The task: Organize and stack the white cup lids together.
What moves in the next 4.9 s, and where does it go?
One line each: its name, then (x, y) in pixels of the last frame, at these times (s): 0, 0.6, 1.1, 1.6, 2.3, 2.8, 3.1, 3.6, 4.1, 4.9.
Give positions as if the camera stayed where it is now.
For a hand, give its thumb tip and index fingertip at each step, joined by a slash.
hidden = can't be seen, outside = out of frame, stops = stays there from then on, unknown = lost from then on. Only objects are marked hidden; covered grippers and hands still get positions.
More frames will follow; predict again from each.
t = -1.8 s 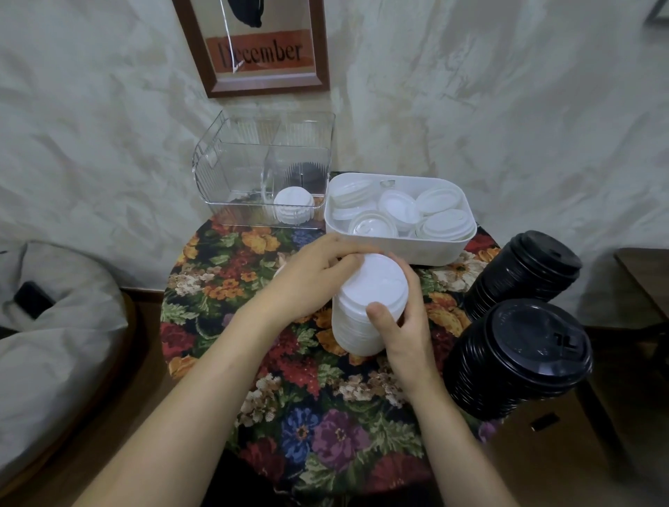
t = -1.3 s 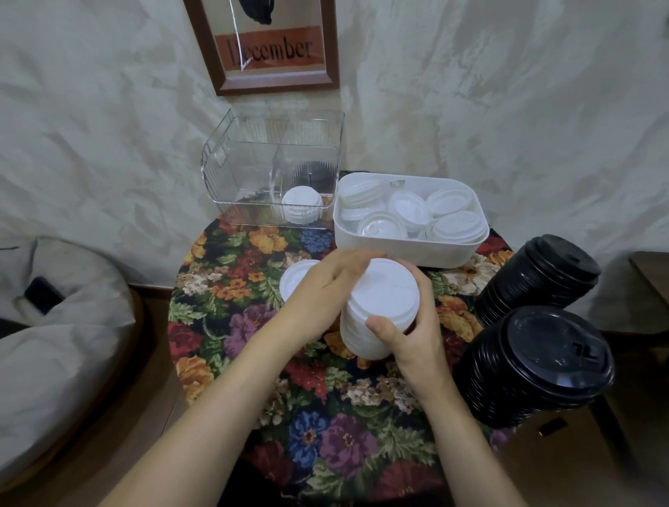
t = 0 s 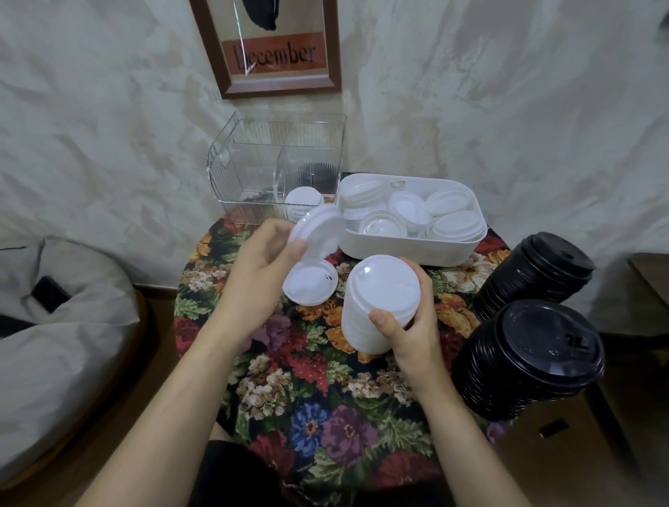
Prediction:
white cup lid: (316, 233) (377, 266) (387, 276) (383, 280) hidden hidden hidden hidden hidden hidden
white cup lid: (310, 282) (310, 282) (310, 282) (310, 282) (314, 248) (369, 255) (384, 268) (382, 273) (380, 272) hidden
left hand: (301, 239)/(306, 239) (353, 266)/(360, 241) (367, 264)/(383, 241) (373, 276)/(377, 247) (300, 249)/(305, 257) (340, 246)/(336, 232) (352, 255)/(365, 242) (378, 273)/(377, 240) (375, 273)/(376, 242) (391, 205)/(404, 198)
right hand: (373, 301)/(396, 259) (372, 301)/(397, 257) (374, 301)/(394, 255) (378, 298)/(398, 252) (376, 298)/(395, 255) (375, 295)/(392, 253) (376, 296)/(394, 253) (379, 300)/(398, 251) (376, 286)/(393, 245) (373, 296)/(406, 248)

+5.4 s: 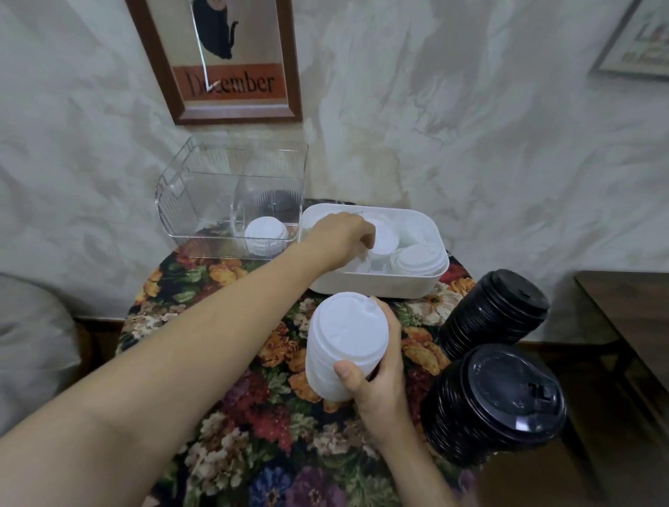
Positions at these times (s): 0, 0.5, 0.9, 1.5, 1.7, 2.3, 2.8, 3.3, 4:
white cup lid: (388, 233) (368, 228) (333, 271) (348, 318) (345, 321) hidden hidden hidden hidden
white cup lid: hidden hidden hidden hidden hidden hidden hidden (367, 226) (344, 303)
left hand: (359, 242)/(366, 242) (356, 222)/(357, 225) (309, 246)/(322, 252) (337, 298)/(342, 289) (336, 306)/(336, 293) (356, 241)/(366, 236) (355, 242)/(365, 242) (353, 240)/(347, 243) (329, 285)/(332, 279)
right hand: (337, 347)/(369, 293) (339, 348)/(368, 291) (338, 346)/(365, 295) (326, 357)/(369, 285) (324, 368)/(370, 282) (329, 357)/(365, 291) (330, 363)/(367, 295) (333, 360)/(368, 296) (334, 358)/(368, 288)

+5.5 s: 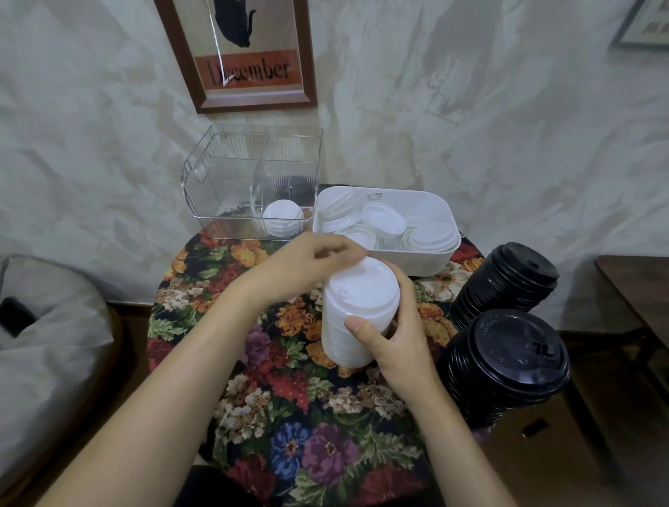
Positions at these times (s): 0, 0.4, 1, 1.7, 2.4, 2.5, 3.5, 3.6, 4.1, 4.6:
white cup lid: (385, 218) (386, 218) (357, 225) (359, 265) (362, 282) (362, 283) hidden hidden hidden hidden
small bunch of off-white lids: (339, 206) (339, 206) (339, 206) (339, 206) (339, 206) (339, 206) (339, 206) (339, 206) (344, 191) (342, 192)
left hand: (360, 249)/(371, 251) (360, 222)/(375, 218) (321, 219)/(331, 219) (327, 244)/(345, 241) (349, 266)/(348, 259) (349, 269)/(349, 259) (341, 222)/(350, 211) (340, 220)/(345, 212) (348, 216)/(359, 195) (345, 218)/(335, 211)
right hand: (345, 314)/(374, 259) (348, 316)/(377, 261) (349, 311)/(378, 260) (351, 312)/(381, 258) (352, 313)/(390, 243) (352, 313)/(392, 243) (344, 312)/(375, 260) stops

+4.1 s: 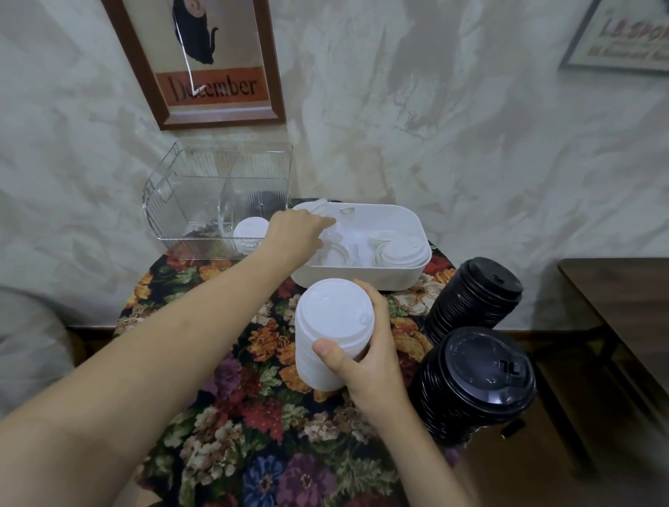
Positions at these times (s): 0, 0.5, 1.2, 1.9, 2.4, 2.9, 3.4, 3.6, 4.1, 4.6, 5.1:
white cup lid: hidden (326, 230) (331, 231) (324, 224) (335, 296) (332, 304) (331, 304) (327, 306) (330, 304) hidden hidden
small bunch of off-white lids: (314, 210) (312, 211) (322, 213) (321, 237) stops
left hand: (320, 233)/(331, 211) (317, 235)/(308, 227) (320, 235)/(320, 222) (303, 229)/(307, 213) (300, 317)/(307, 297) (319, 314)/(322, 294) (327, 327)/(331, 278) (326, 331)/(331, 280) (340, 339)/(329, 263) (341, 352)/(312, 259) (334, 337)/(325, 270)
right hand: (314, 341)/(349, 282) (316, 340)/(349, 283) (317, 342)/(351, 283) (314, 340)/(350, 282) (318, 338)/(353, 276) (313, 337)/(346, 278) (335, 329)/(358, 264) (351, 314)/(366, 259) (359, 306)/(348, 276) (324, 316)/(340, 270) (327, 317)/(349, 266)

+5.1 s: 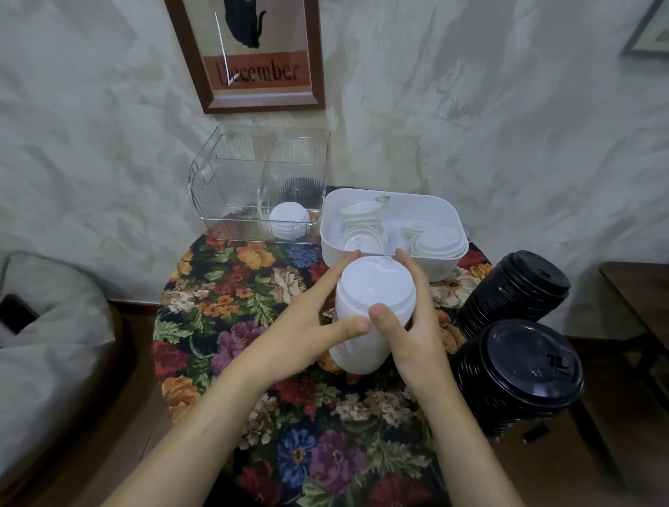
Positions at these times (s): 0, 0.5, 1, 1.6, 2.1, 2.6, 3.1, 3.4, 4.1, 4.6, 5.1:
left hand: (377, 318)/(365, 253) (377, 212)/(394, 207) (374, 218)/(373, 222) (376, 222)/(385, 213) (374, 224)/(385, 218) (373, 225)/(378, 226) (369, 221)/(380, 227) (363, 237)/(367, 239) (435, 232)/(405, 240) (435, 245)/(413, 235) (437, 240)/(411, 242)

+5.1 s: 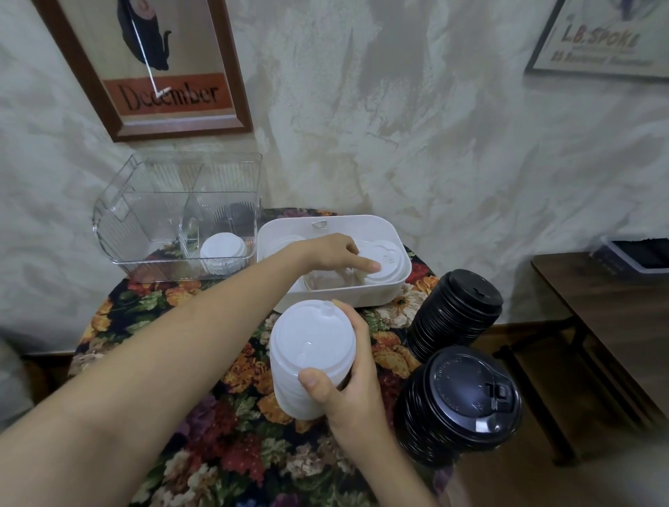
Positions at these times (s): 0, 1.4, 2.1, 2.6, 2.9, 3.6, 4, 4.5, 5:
tall stack of white lids: (310, 360) (300, 370) (305, 376) (306, 371) (305, 368) (308, 364) stops
short stack of white lids: (380, 263) (224, 371) (240, 372) stops
white cup lid: hidden (209, 330) (299, 321) (311, 333) hidden hidden hidden hidden hidden
left hand: (378, 262)/(355, 264) (209, 330)/(211, 312) (295, 349)/(302, 315) (299, 366)/(300, 300) (273, 259)/(291, 255) (323, 258)/(314, 256) (321, 259)/(325, 255) (301, 268)/(318, 266) (303, 263)/(316, 259)
right hand: (295, 358)/(329, 297) (301, 370)/(329, 302) (298, 363)/(326, 296) (309, 372)/(337, 286) (300, 362)/(324, 299) stops

